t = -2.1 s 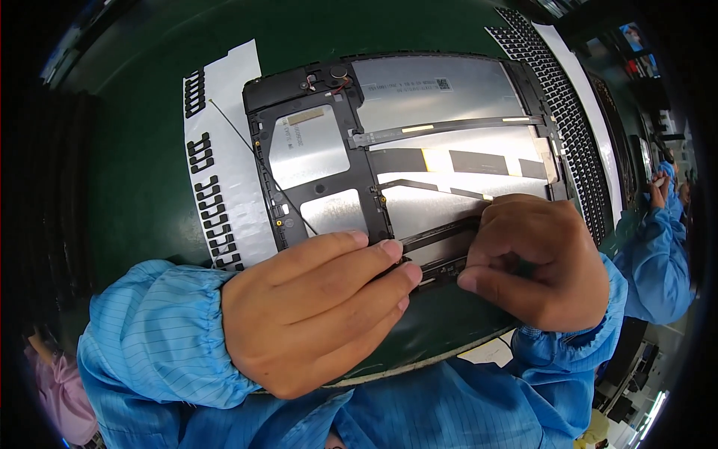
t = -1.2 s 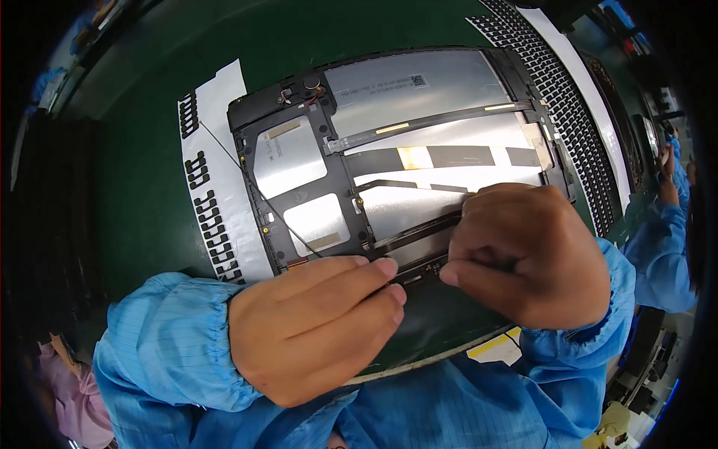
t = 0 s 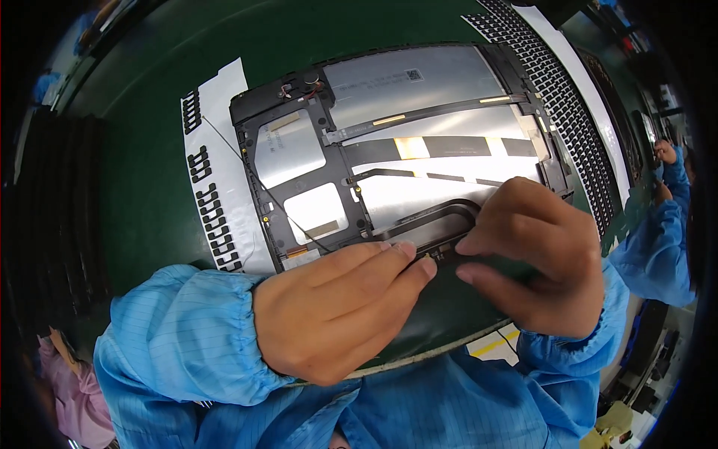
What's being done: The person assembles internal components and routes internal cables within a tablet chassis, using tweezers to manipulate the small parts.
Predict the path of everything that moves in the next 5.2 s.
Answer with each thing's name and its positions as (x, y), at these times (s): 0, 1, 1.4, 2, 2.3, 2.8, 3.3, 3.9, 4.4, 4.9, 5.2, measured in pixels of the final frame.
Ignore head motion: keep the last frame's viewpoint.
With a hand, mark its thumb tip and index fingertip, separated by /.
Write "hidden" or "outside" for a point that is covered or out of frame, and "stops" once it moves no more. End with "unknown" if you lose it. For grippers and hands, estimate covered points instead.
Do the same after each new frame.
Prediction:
open black tablet chassis: (387, 155) (395, 140) (414, 147) (414, 147) (414, 147) (407, 148) (410, 144) (422, 138) (422, 134) (415, 150) (381, 165)
small black adhesive piece: hidden hidden hidden hidden (575, 220) (534, 226) (526, 226) (533, 215) hidden hidden hidden
left hand: (376, 303)/(402, 281) (367, 308)/(416, 278) (244, 311)/(252, 263) (241, 300)/(252, 250) (340, 333)/(396, 283) (450, 273)/(484, 244) (465, 278)/(488, 252) (476, 262)/(493, 239) (470, 260)/(497, 238) (240, 262)/(210, 176) (262, 273)/(213, 185)
right hand: (470, 268)/(477, 246) (460, 285)/(451, 258) (356, 351)/(342, 341) (286, 366)/(284, 359) (583, 231)/(583, 228) (549, 233)/(551, 224) (542, 232)/(545, 221) (547, 233)/(555, 212) (529, 227)/(533, 213) (548, 165)/(540, 131) (556, 147)/(542, 112)

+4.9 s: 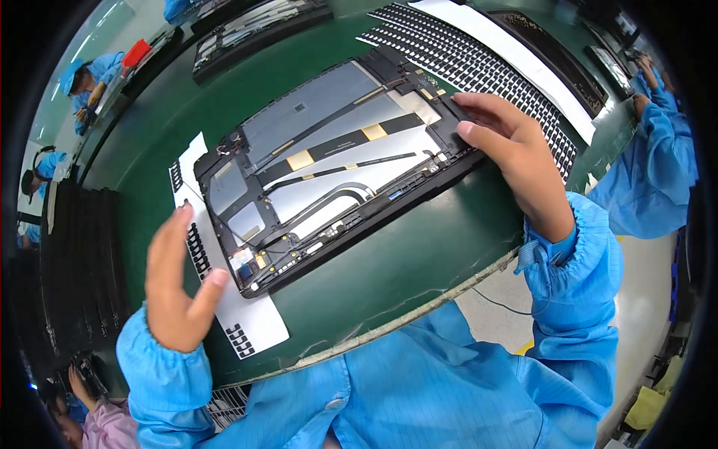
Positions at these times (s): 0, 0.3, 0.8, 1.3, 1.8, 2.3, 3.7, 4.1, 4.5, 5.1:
open black tablet chassis: (331, 163) (279, 178) hidden (32, 292) hidden hidden hidden hidden hidden hidden
open black tablet chassis: (256, 31) (256, 31) (256, 31) (256, 31) (256, 31) (256, 31) (386, 129) (341, 177) stops
left hand: (215, 271)/(188, 213) (231, 279)/(191, 219) unknown
right hand: (461, 129)/(453, 103) (446, 107)/(444, 85) unknown

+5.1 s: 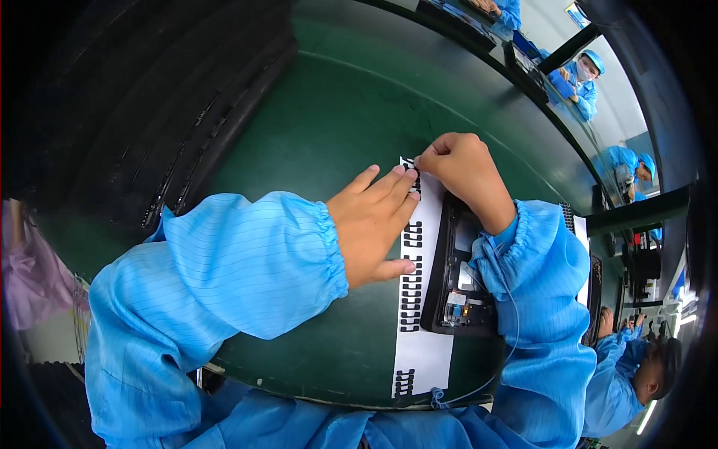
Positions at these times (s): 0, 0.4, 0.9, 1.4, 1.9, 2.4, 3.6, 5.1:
open black tablet chassis: (462, 275) (462, 275) (462, 275) (459, 269) (457, 267) (457, 263) (466, 250) (457, 251)
small black adhesive piece: (411, 163) (406, 163) (556, 328) (493, 340) (490, 339) (486, 333) hidden hidden
left hand: (403, 263)/(411, 192) (392, 264)/(411, 194) (402, 284)/(450, 234) (429, 342)/(465, 313) (423, 345)/(463, 314) (450, 350)/(465, 338) (438, 343)/(468, 331) (472, 340)/(504, 325)
right hand: (421, 161)/(430, 163) (417, 154)/(420, 155) (562, 329)/(561, 327) (501, 343)/(504, 337) (496, 344)/(501, 336) (495, 340)/(498, 335) (495, 331)/(504, 325) (545, 330)/(544, 329)

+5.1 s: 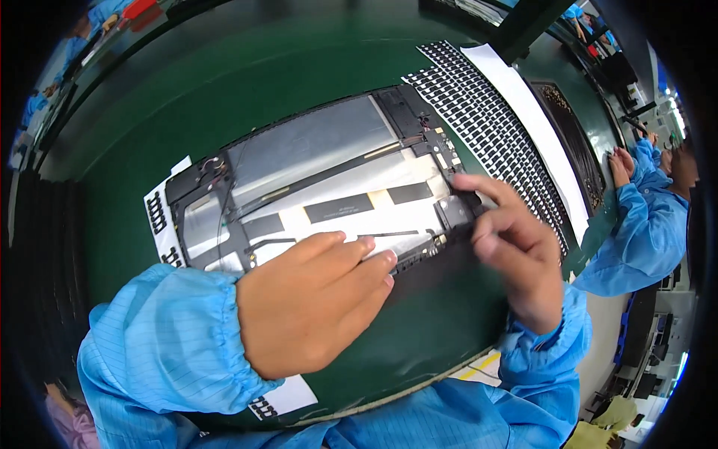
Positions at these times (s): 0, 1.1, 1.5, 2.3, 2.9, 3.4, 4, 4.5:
open black tablet chassis: (325, 196) (339, 193) (337, 193) (325, 201) (99, 167) hidden hidden hidden
left hand: (346, 320)/(380, 282) (389, 301)/(400, 281) (388, 301)/(402, 278) (203, 317)/(156, 251) unknown
right hand: (479, 247)/(478, 244) (467, 257)/(473, 238) (452, 263)/(452, 242) (468, 197)/(470, 170) (582, 85)/(527, 25) unknown

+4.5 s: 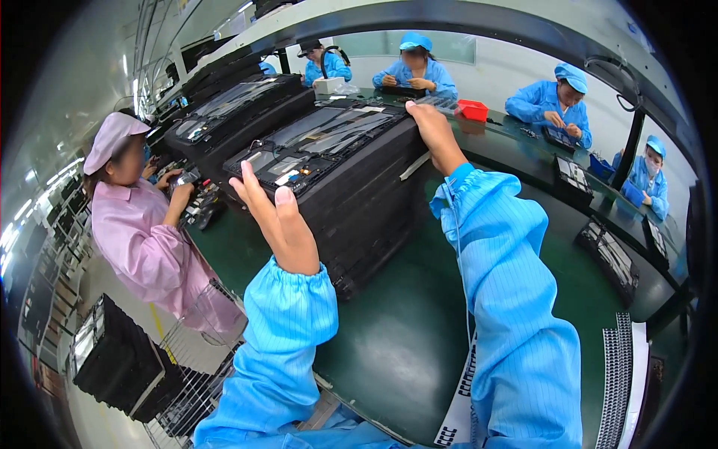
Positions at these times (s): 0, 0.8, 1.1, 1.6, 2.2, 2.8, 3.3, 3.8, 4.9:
open black tablet chassis: (609, 258) (597, 250) (591, 246) (582, 246) (571, 245) (546, 358) (521, 331) (521, 331) (526, 352)
left hand: (279, 189)/(244, 162) (470, 358)/(494, 314) (539, 264)/(541, 230) (530, 202)/(518, 208) (505, 208)/(495, 198) (449, 382)/(471, 347) (465, 336)/(481, 312) (467, 333)/(483, 306) (481, 398)/(499, 395)
right hand: (408, 100)/(407, 111) (628, 273)/(628, 277) (618, 267)/(621, 275) (606, 251)/(602, 258) (625, 267)/(624, 259) (606, 381)/(602, 371) (541, 326)/(542, 314) (494, 281)/(498, 279) (537, 411)/(539, 404)

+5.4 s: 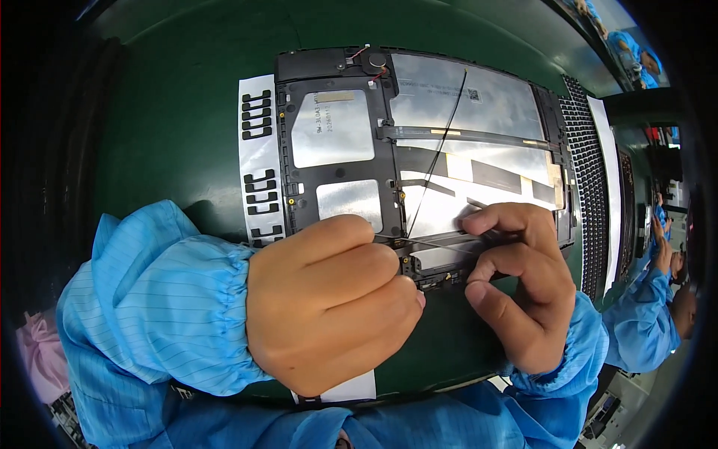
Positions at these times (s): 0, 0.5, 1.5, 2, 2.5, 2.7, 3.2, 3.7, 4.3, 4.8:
open black tablet chassis: (426, 163) (424, 161) (424, 166) (450, 151) (450, 151) (450, 151) (450, 151) (458, 144) stops
small black adhesive piece: hidden hidden hidden hidden hidden (309, 373) (588, 260) (552, 242) (537, 249) (533, 241)
left hand: (368, 307)/(404, 297) (381, 313)/(409, 298) (382, 320)/(407, 298) (367, 287)/(413, 281) (285, 329)/(311, 282) (284, 333)/(311, 284) (384, 305)/(443, 291) (453, 279)/(502, 251) (447, 281)/(495, 255) (483, 268)/(515, 252)
right hand: (485, 294)/(485, 280) (482, 291)/(484, 283) (465, 310)/(478, 286) (472, 325)/(481, 305) (321, 364)/(322, 363) (329, 380)/(333, 383) (598, 274)/(597, 269) (556, 252)/(557, 247) (543, 259)/(546, 252) (538, 252)/(545, 247)

